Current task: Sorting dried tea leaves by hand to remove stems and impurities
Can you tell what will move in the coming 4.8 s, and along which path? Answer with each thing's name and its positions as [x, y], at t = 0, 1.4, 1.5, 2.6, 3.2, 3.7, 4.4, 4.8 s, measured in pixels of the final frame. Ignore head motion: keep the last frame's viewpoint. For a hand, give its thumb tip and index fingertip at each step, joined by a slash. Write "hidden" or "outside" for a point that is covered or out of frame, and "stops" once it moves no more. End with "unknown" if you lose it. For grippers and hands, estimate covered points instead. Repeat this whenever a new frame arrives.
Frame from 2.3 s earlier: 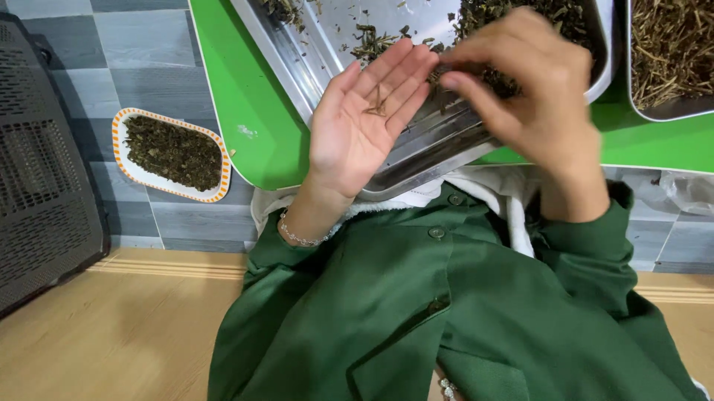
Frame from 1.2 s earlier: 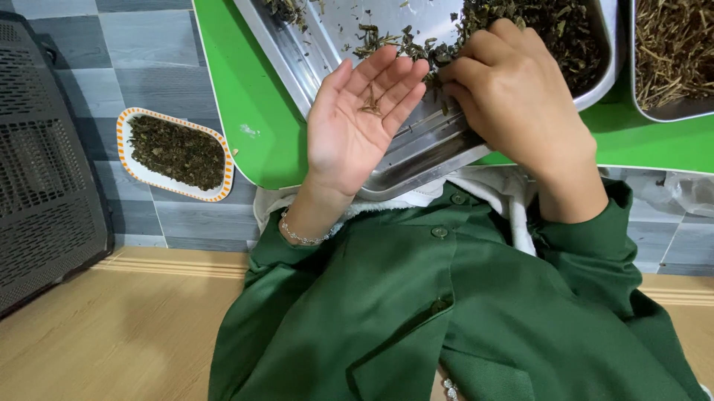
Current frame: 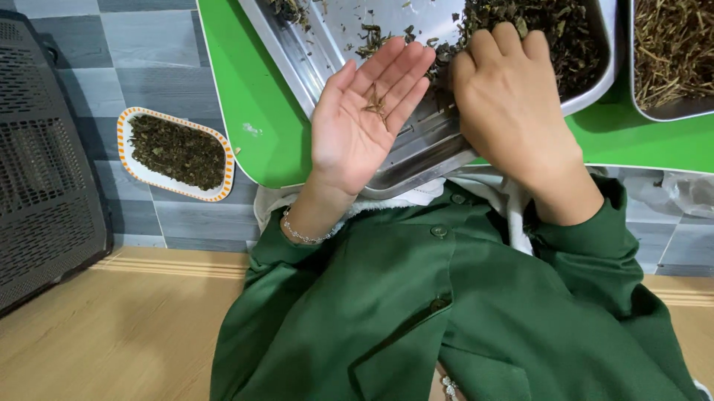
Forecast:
bunch of brown tea stems: [376, 106] [376, 101] [370, 99] [339, 91] [324, 84] [325, 81] [322, 82] [259, 91]
left hand: [352, 64]/[401, 43] [354, 60]/[399, 37] [349, 60]/[393, 36] [311, 57]/[350, 23] [290, 55]/[319, 20] [290, 51]/[319, 20] [293, 57]/[324, 17] [219, 79]/[231, 35]
right hand: [474, 80]/[474, 84] [396, 93]/[401, 83] [395, 87]/[394, 77] [388, 51]/[385, 54] [395, 78]/[396, 77] [410, 63]/[406, 55] [398, 11]/[406, 14] [417, 32]/[411, 27]

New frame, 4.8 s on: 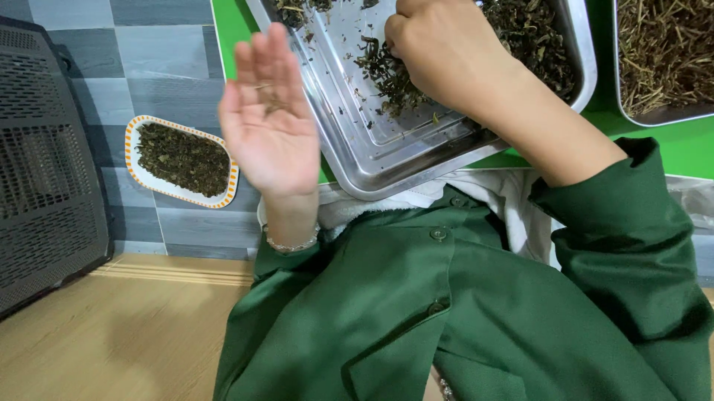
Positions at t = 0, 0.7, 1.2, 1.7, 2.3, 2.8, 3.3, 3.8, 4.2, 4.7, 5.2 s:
bunch of brown tea stems: [269, 99] [325, 96] [345, 87] [338, 85] [338, 85] [347, 84] [355, 90] [342, 86] [343, 89] [380, 106] [363, 96]
left hand: [232, 87]/[245, 47] [296, 70]/[330, 36] [317, 58]/[354, 28] [311, 58]/[341, 33] [311, 58]/[339, 37] [324, 58]/[359, 37] [331, 62]/[370, 39] [315, 61]/[351, 39] [317, 62]/[352, 41] [358, 76]/[392, 63] [342, 69]/[384, 47]
right hand: [416, 48]/[411, 43] [412, 52]/[412, 55] [393, 38]/[386, 38] [413, 83]/[402, 84] [414, 86]/[414, 85] [413, 83]/[409, 81] [415, 58]/[412, 40] [424, 99]/[424, 102] [426, 100]/[422, 97] [392, 112]/[389, 90] [426, 89]/[433, 87]

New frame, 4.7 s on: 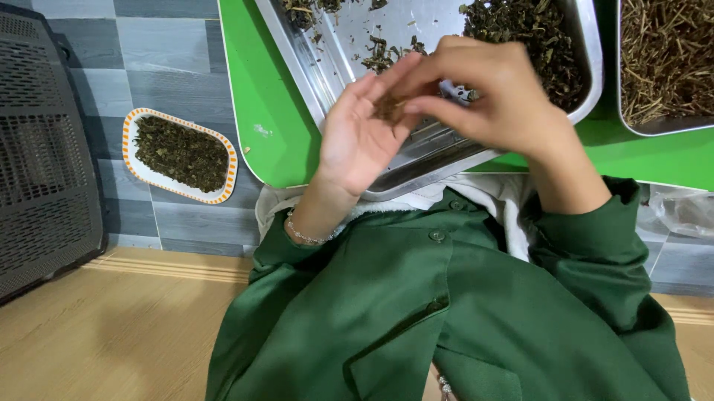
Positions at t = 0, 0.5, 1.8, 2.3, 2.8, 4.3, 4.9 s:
bunch of brown tea stems: [387, 108] [372, 97] [363, 94] [361, 93] [359, 96] [369, 100] [358, 94]
left hand: [366, 77]/[401, 66] [351, 69]/[394, 49] [344, 70]/[382, 43] [343, 65]/[382, 42] [341, 67]/[380, 44] [348, 66]/[391, 46] [336, 66]/[373, 44]
right hand: [402, 115]/[399, 93] [433, 92]/[440, 90] [419, 120]/[427, 115] [382, 110]/[394, 99] [403, 123]/[414, 113] [390, 85]/[392, 73] [415, 94]/[430, 91]

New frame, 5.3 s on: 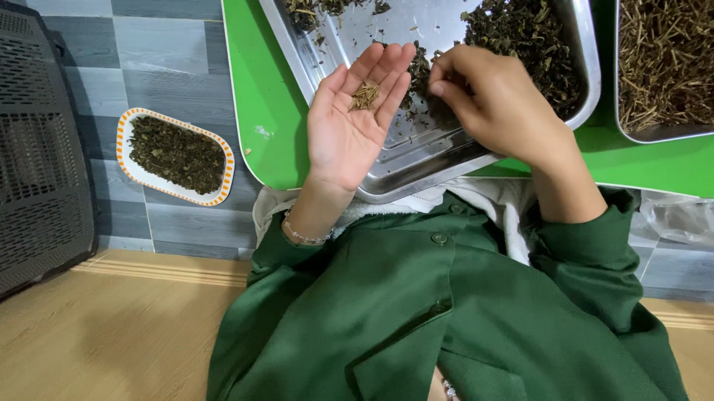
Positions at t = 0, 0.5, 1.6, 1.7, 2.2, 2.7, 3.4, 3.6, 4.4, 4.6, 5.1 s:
bunch of brown tea stems: [365, 96] [385, 106] [365, 100] [366, 99] [366, 100] [367, 100] [365, 98] [365, 97] [374, 99] [358, 96] [360, 96]
left hand: [344, 68]/[381, 50] [374, 76]/[414, 60] [343, 73]/[384, 50] [343, 72]/[384, 50] [346, 72]/[385, 51] [345, 71]/[384, 50] [344, 71]/[380, 51] [344, 71]/[380, 49] [354, 69]/[395, 46] [335, 70]/[374, 44] [334, 71]/[372, 46]
right hand: [439, 86]/[438, 85] [429, 87]/[403, 79] [439, 102]/[441, 80] [434, 98]/[434, 73] [415, 87]/[427, 78] [413, 80]/[433, 78] [413, 80]/[418, 80] [413, 79]/[428, 80] [401, 87]/[404, 81] [412, 72]/[419, 67] [406, 90]/[423, 92]

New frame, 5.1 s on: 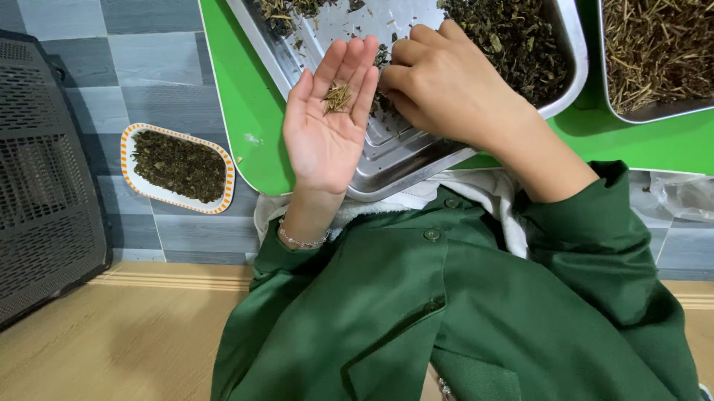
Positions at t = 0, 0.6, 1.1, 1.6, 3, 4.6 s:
bunch of brown tea stems: [337, 97] [341, 97] [342, 97] [332, 96] [278, 96] hidden
left hand: [308, 73]/[342, 46] [316, 72]/[354, 43] [316, 72]/[353, 45] [301, 75]/[332, 45] [248, 77]/[264, 42] [276, 72]/[300, 40]
right hand: [386, 86]/[404, 87] [398, 91]/[398, 90] [411, 100]/[406, 98] [378, 130]/[384, 132] [354, 92]/[362, 89] [324, 120]/[328, 104]

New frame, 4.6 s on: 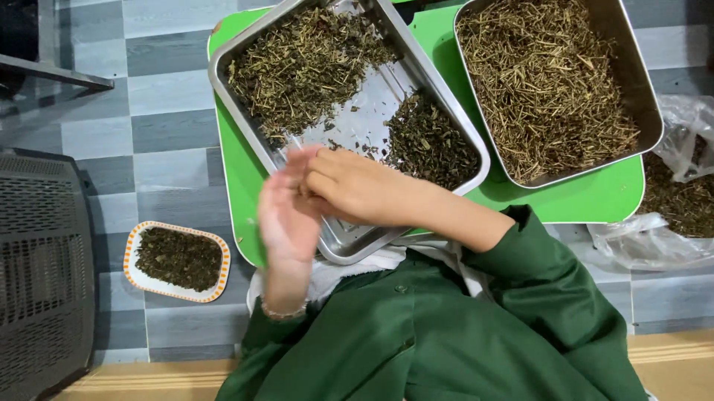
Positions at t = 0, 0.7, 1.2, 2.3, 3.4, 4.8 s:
single thin tea stem: hidden hidden hidden hidden [341, 161] [295, 189]
left hand: [275, 174]/[292, 152] [538, 6]/[557, 3] unknown
right hand: [309, 202]/[312, 191] [404, 261]/[394, 251] [406, 169]/[402, 160] [371, 158]/[380, 158] [374, 168]/[368, 159] [349, 170]/[356, 172]

